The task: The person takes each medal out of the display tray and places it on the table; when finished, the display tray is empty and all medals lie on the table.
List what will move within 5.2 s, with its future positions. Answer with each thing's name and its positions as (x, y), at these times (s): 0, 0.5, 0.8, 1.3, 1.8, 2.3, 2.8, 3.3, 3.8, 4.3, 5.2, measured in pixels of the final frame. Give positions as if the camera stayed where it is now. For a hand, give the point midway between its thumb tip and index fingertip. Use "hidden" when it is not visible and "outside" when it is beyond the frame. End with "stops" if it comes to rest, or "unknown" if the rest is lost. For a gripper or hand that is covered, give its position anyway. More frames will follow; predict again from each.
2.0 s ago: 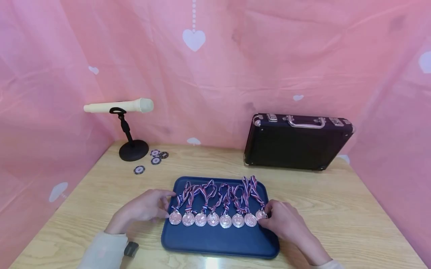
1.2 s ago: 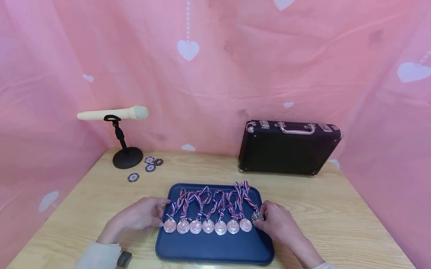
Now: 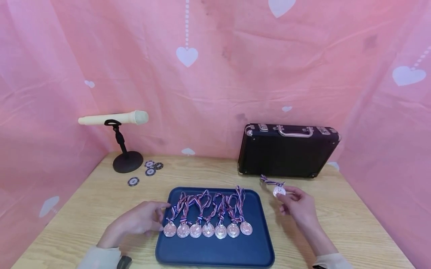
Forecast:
medal with striped ribbon: (279, 192) (277, 215) (277, 217) (278, 217) (279, 219) (279, 221) hidden hidden hidden hidden (279, 222)
medal with striped ribbon: (246, 229) (246, 229) (246, 229) (246, 229) (246, 229) (246, 229) (246, 227) (248, 226) (250, 223) (252, 216) (287, 193)
right hand: (285, 193) (282, 215) (287, 217) (285, 220) (286, 222) (282, 217) (254, 227) (255, 228) (256, 224) (258, 216) (292, 193)

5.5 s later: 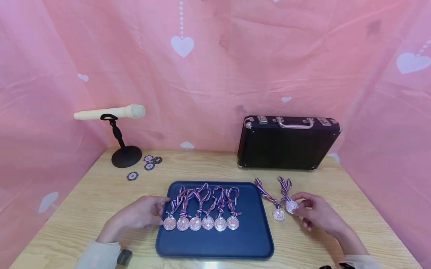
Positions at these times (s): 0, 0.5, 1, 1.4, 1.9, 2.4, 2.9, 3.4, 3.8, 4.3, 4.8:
medal with striped ribbon: (292, 206) (292, 215) stops
medal with striped ribbon: (232, 223) (232, 223) (232, 223) (232, 223) (232, 223) (233, 222) (239, 222) (245, 217) (248, 214) (251, 202) (259, 194)
right hand: (297, 206) (300, 215) (300, 217) (299, 216) (294, 207) (244, 224) (247, 223) (250, 219) (253, 216) (257, 202) (265, 193)

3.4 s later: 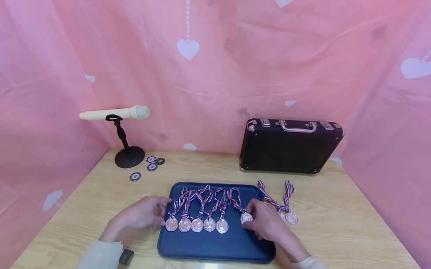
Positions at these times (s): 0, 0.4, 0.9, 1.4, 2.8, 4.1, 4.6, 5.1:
medal with striped ribbon: (246, 219) (249, 216) (253, 204) (261, 197) (310, 210) (304, 218) stops
right hand: (252, 222) (255, 218) (259, 205) (267, 196) (317, 208) (312, 220) (313, 219) (274, 207)

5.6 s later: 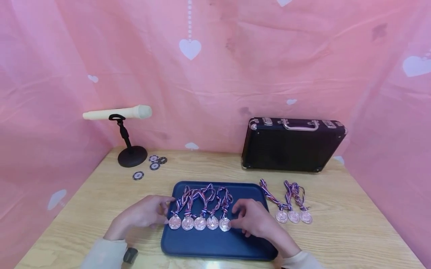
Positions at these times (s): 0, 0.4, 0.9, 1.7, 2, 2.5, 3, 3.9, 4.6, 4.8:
medal with striped ribbon: (225, 224) (225, 223) (233, 220) (242, 216) (246, 209) (256, 197) (301, 187) (320, 214) (319, 217) (317, 217)
right hand: (238, 220) (233, 224) (239, 223) (247, 217) (251, 210) (262, 197) (305, 189) (327, 214) stops

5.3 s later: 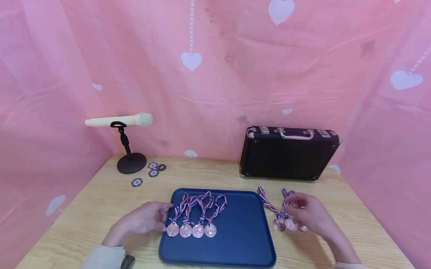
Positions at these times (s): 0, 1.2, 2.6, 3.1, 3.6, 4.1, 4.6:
medal with striped ribbon: (210, 231) (212, 229) (235, 222) (247, 216) (269, 208) (316, 202) (332, 212)
right hand: (289, 207) (219, 232) (238, 224) (250, 219) (271, 208) (318, 202) (334, 209)

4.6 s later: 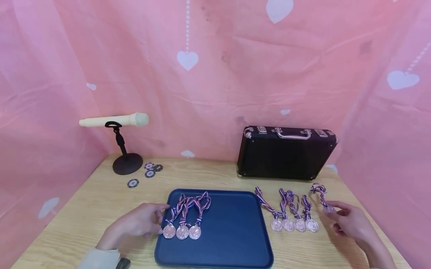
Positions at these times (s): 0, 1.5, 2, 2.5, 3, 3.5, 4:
medal with striped ribbon: (329, 211) (328, 223) (326, 226) stops
right hand: (331, 209) (332, 224) (331, 226) (331, 226) (320, 210) (239, 210) (205, 233)

